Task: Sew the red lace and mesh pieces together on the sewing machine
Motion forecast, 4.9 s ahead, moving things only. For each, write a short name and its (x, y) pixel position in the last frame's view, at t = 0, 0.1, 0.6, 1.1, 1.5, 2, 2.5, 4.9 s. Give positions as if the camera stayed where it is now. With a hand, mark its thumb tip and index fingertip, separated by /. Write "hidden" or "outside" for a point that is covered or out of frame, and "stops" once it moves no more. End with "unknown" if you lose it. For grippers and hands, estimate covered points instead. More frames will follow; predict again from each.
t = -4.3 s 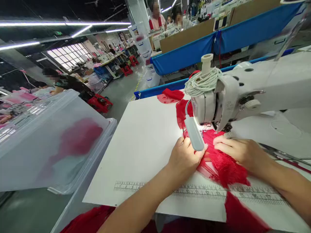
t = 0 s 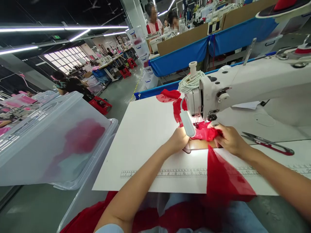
red lace and mesh piece: (203, 133) (204, 132) (205, 130) (208, 134) (206, 137) (204, 134) (207, 140) (204, 140)
left hand: (190, 135)/(194, 139) (191, 133)/(193, 137) (195, 133)/(190, 136) (199, 135)/(188, 138) (196, 137)/(190, 141) (203, 143)/(189, 141) (193, 141)/(194, 147) (212, 164)/(199, 136)
right hand: (212, 135)/(212, 137) (211, 133)/(214, 136) (218, 128)/(215, 126) (212, 136)/(211, 125) (212, 141)/(209, 141) (215, 138)/(214, 137) (216, 140)/(207, 142) unknown

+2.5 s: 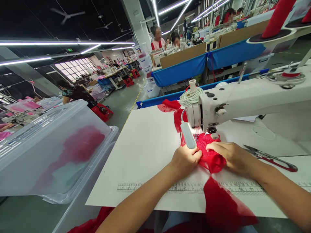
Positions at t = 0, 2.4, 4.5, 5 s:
left hand: (193, 152)/(195, 159) (213, 178)/(199, 147) (210, 174)/(201, 148) (210, 171)/(199, 146)

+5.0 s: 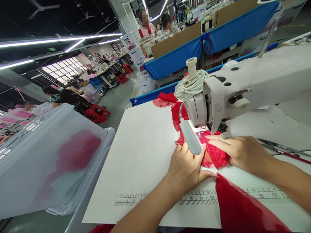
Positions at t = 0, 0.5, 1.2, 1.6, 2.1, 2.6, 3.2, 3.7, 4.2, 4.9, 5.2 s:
red lace and mesh piece: (211, 149) (207, 144) (206, 138) (207, 137) (207, 137) (209, 141) (209, 145) (209, 143) (209, 143) (206, 140) (206, 140)
left hand: (221, 177)/(205, 145) (198, 155)/(204, 151) (202, 152)/(208, 145) (203, 145)/(198, 158) (204, 146)/(199, 157) (202, 148)/(200, 161) (226, 180)/(207, 159) (234, 197)/(209, 154) (227, 188)/(206, 151) (226, 184)/(203, 148) (210, 162)/(203, 151)

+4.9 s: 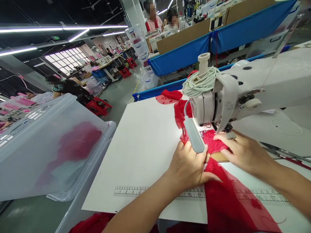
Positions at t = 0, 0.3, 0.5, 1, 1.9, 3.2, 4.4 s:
red lace and mesh piece: (208, 140) (208, 140) (208, 137) (207, 138) (205, 135) (187, 120) (185, 115)
red lace and mesh piece: (232, 202) (232, 202) (232, 202) (232, 202) (232, 202) (230, 195) (228, 193)
left hand: (225, 183)/(204, 147) (211, 161)/(203, 150) (203, 151)/(202, 155) (204, 146)/(206, 149) (230, 186)/(207, 150) (230, 174)/(207, 146) (223, 167)/(205, 145)
right hand: (225, 142)/(214, 138) (219, 148)/(213, 143) (216, 149)/(211, 149) (214, 146)/(210, 147) (224, 144)/(216, 149) (221, 147)/(209, 149) (220, 144)/(211, 147)

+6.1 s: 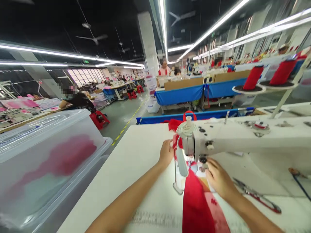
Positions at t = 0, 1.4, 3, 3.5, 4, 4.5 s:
red lace and mesh piece: (199, 207) (218, 216) (201, 202) (202, 206) (196, 193) (208, 218)
left hand: (171, 147)/(174, 142) outside (189, 213)/(176, 219) (202, 188)/(191, 202) (188, 193)/(191, 188) (187, 199)/(194, 203)

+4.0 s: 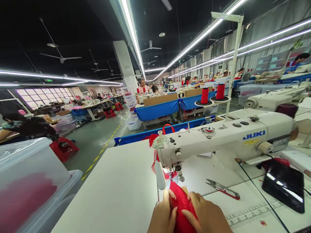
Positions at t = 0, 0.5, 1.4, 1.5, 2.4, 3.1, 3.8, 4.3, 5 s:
red lace and mesh piece: (182, 207) (194, 230) (197, 232) (195, 229) outside outside stops
left hand: (172, 208)/(175, 202) (171, 215)/(177, 217) (168, 215)/(176, 213) (160, 206)/(168, 207) (167, 198)/(173, 196) (168, 195)/(173, 186) (167, 196)/(173, 189) (169, 194)/(174, 191) (188, 225)/(177, 195)
right hand: (187, 209)/(185, 200) (184, 199)/(182, 193) (183, 199)/(175, 196) unknown

